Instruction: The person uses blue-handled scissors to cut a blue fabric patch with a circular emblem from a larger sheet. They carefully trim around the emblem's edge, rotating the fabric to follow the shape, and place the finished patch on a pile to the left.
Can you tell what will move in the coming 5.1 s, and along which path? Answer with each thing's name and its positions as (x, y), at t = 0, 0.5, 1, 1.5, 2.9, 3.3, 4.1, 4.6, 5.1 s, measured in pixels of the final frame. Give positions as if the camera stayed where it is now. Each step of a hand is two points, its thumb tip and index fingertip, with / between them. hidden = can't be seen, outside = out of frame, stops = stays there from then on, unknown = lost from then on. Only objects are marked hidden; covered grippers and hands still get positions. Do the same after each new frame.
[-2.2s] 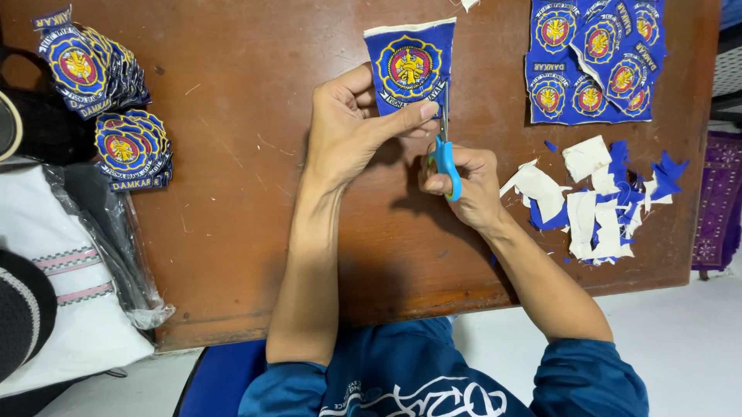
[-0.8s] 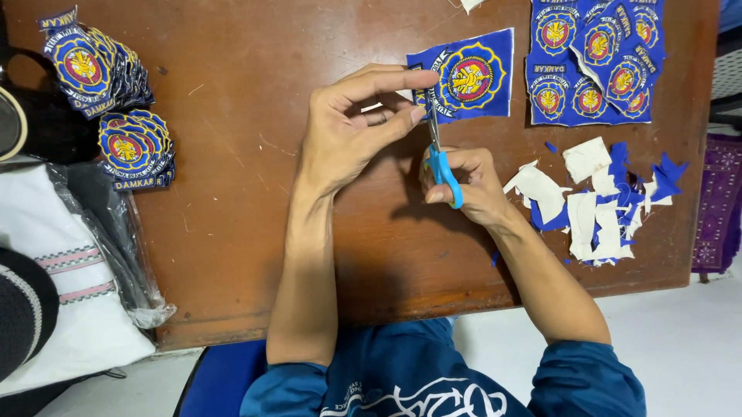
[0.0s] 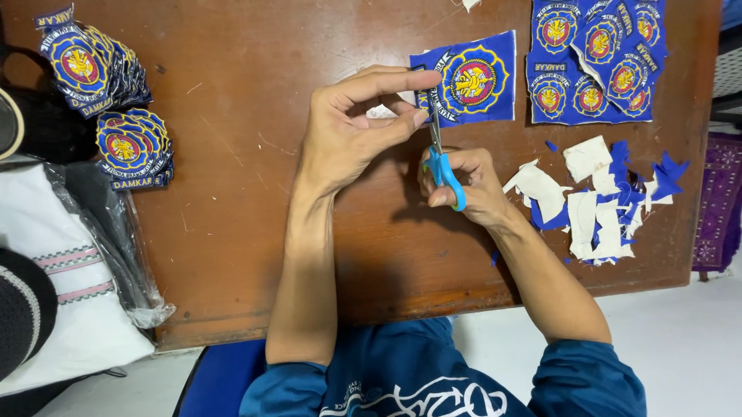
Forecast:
blue fabric emblem patch: (468, 81) (468, 81) (463, 79) (463, 78) (465, 79) (466, 78) (442, 67) (446, 92) (446, 107)
left hand: (426, 118)/(428, 80) (423, 119)/(428, 80) (422, 117)/(425, 79) (422, 119)/(425, 78) (424, 119)/(426, 79) (424, 119)/(426, 79) (400, 101)/(406, 59) (402, 127)/(421, 76) (398, 137)/(425, 86)

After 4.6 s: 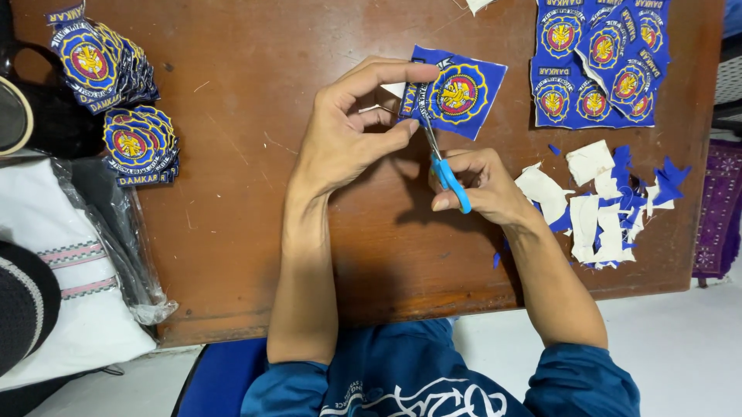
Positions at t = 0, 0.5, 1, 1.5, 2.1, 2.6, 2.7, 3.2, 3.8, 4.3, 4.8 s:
blue-handled scissors: (439, 162) (438, 166) (436, 165) (434, 165) (432, 165) (432, 166) (432, 166) (431, 163) (459, 175) (573, 99) (618, 92)
blue fabric emblem patch: (454, 94) (453, 109) (447, 109) (448, 113) (449, 116) (452, 118) (453, 121) (455, 122) (431, 49) (495, 102) (555, 81)
small blue fabric scrap: hidden hidden hidden hidden hidden hidden hidden hidden (399, 116) (469, 161) (481, 151)
left hand: (409, 127)/(430, 77) (405, 138)/(434, 87) (399, 141)/(426, 92) (403, 144)/(427, 93) (404, 146)/(430, 95) (406, 147)/(432, 100) (408, 152)/(434, 103) (410, 150)/(433, 102) (400, 128)/(391, 43) (465, 168)/(480, 85) (477, 155)/(479, 142)
right hand: (431, 206)/(446, 201) (437, 211)/(446, 205) (432, 210)/(451, 206) (431, 210)/(448, 209) (428, 209)/(445, 208) (426, 207)/(452, 206) (425, 211)/(453, 207) (422, 206)/(456, 202) (461, 227)/(478, 210) (516, 120)/(528, 117) (564, 93)/(578, 109)

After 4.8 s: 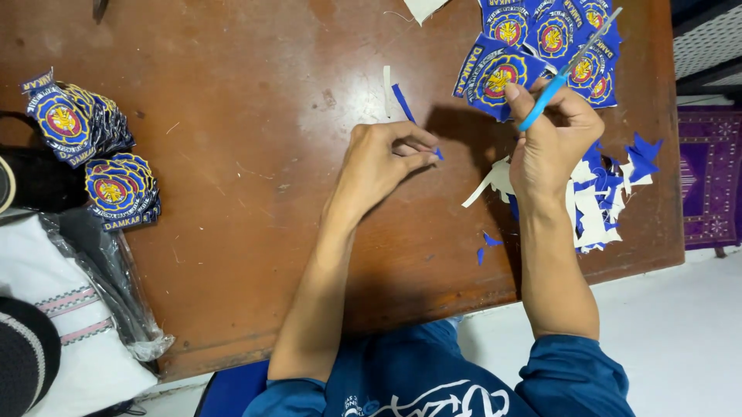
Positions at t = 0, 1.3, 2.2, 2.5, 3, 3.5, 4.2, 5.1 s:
blue-handled scissors: (559, 81) (432, 134) (415, 144) (418, 145) (418, 145) (418, 150) stops
blue fabric emblem patch: (499, 79) (355, 83) (356, 93) (371, 100) (369, 102) stops
left hand: (436, 158)/(435, 146) (370, 100)/(350, 77) (368, 100)/(353, 85) (382, 111)/(370, 93) (380, 117)/(367, 99) (387, 123)/(371, 92) (383, 120)/(375, 98) (385, 123)/(373, 101)
right hand: (510, 89)/(525, 102) (429, 164)/(457, 157) (408, 183)/(420, 168) (409, 182)/(425, 169) (422, 185)/(413, 170) (416, 190)/(415, 177) (413, 190)/(428, 177) (418, 194)/(420, 179)

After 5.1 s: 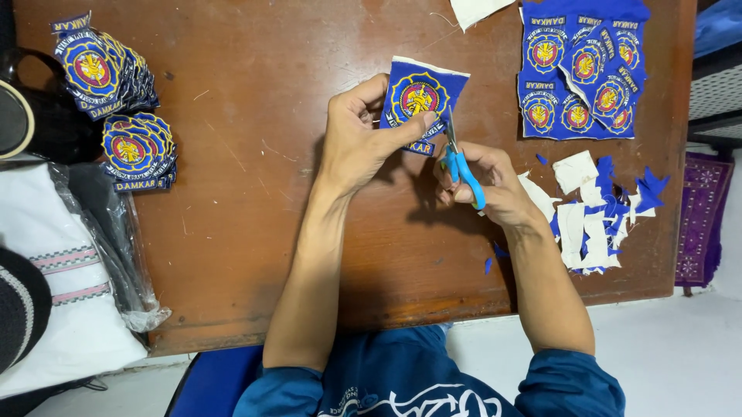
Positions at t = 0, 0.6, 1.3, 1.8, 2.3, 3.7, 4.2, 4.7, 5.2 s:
blue-handled scissors: (454, 154) (450, 157) (451, 155) (455, 150) (453, 150) (450, 150) (448, 151) (527, 119) (513, 113)
blue fabric emblem patch: (420, 103) (420, 108) (420, 108) (420, 102) (422, 105) (420, 100) (419, 98) (460, 125) (467, 121)
left hand: (434, 121)/(423, 97) (435, 127)/(423, 100) (434, 129)/(420, 102) (432, 121)/(419, 95) (436, 122)/(424, 93) (435, 117)/(416, 94) (429, 110)/(416, 82) (462, 136)/(465, 129) (463, 151)/(477, 117)
right hand: (451, 196)/(452, 182) (448, 197)/(458, 182) (448, 194)/(462, 182) (459, 189)/(441, 170) (457, 186)/(432, 162) (446, 186)/(436, 170) (438, 192)/(444, 176) (491, 145)/(504, 122) (479, 132)/(516, 136)

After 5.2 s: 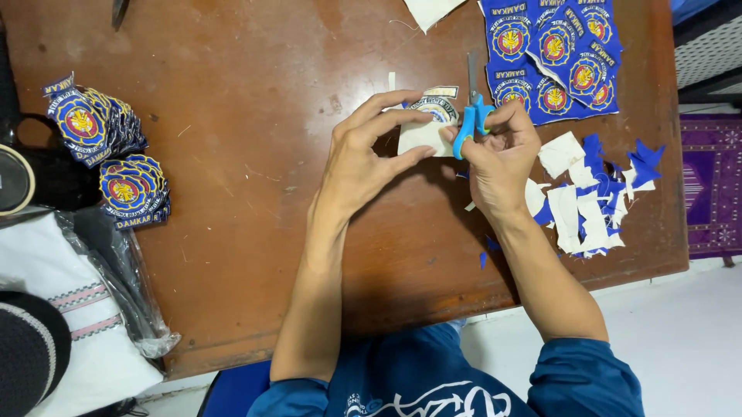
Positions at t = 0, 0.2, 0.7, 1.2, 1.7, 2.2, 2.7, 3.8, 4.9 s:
blue-handled scissors: (477, 107) (495, 99) (497, 101) (486, 124) (472, 113) (476, 113) (417, 143) (415, 143) (408, 146)
blue fabric emblem patch: (429, 122) (425, 122) (452, 109) (433, 105) (423, 132) (406, 120) (394, 114) (395, 109) (397, 107)
left hand: (426, 152)/(431, 117) (423, 144)/(419, 132) (438, 141)/(431, 124) (411, 105)/(402, 109) (426, 119)/(422, 109) (400, 100)/(397, 95) (383, 96)/(383, 91) (377, 93)/(376, 91) (373, 92)/(373, 92)
right hand: (446, 130)/(484, 129) (455, 121)/(478, 123) (462, 120)/(507, 132) (446, 130)/(482, 149) (445, 133)/(480, 140) (441, 129)/(472, 141) (425, 167)/(423, 194) (419, 168)/(426, 194) (413, 169)/(419, 197)

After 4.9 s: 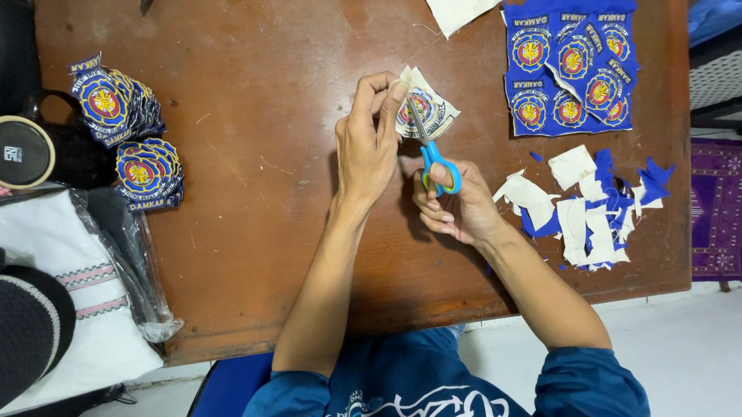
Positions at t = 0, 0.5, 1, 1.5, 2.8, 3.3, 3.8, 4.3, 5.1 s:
blue-handled scissors: (428, 147) (423, 150) (425, 146) (423, 148) (421, 150) (416, 153) (418, 152) (415, 155) (495, 114)
blue fabric emblem patch: (421, 108) (421, 105) (424, 103) (423, 103) (422, 103) (418, 95) (420, 100) (415, 93) (448, 124)
white backing piece: hidden hidden hidden hidden (391, 102) (383, 95) (386, 98) (379, 95) (412, 116)
left hand: (400, 91)/(398, 92) (396, 89)/(395, 92) (397, 88)/(398, 92) (391, 86)/(395, 92) (386, 88)/(395, 90) (377, 75)/(392, 75) (379, 83)/(392, 81) (370, 78)/(387, 75) (409, 95)/(419, 94)
right hand: (432, 170)/(434, 198) (425, 176)/(432, 199) (430, 172)/(430, 199) (427, 173)/(429, 199) (421, 168)/(421, 193) (417, 173)/(420, 195) (421, 172)/(422, 196) (416, 178)/(421, 199) (465, 136)/(497, 152)

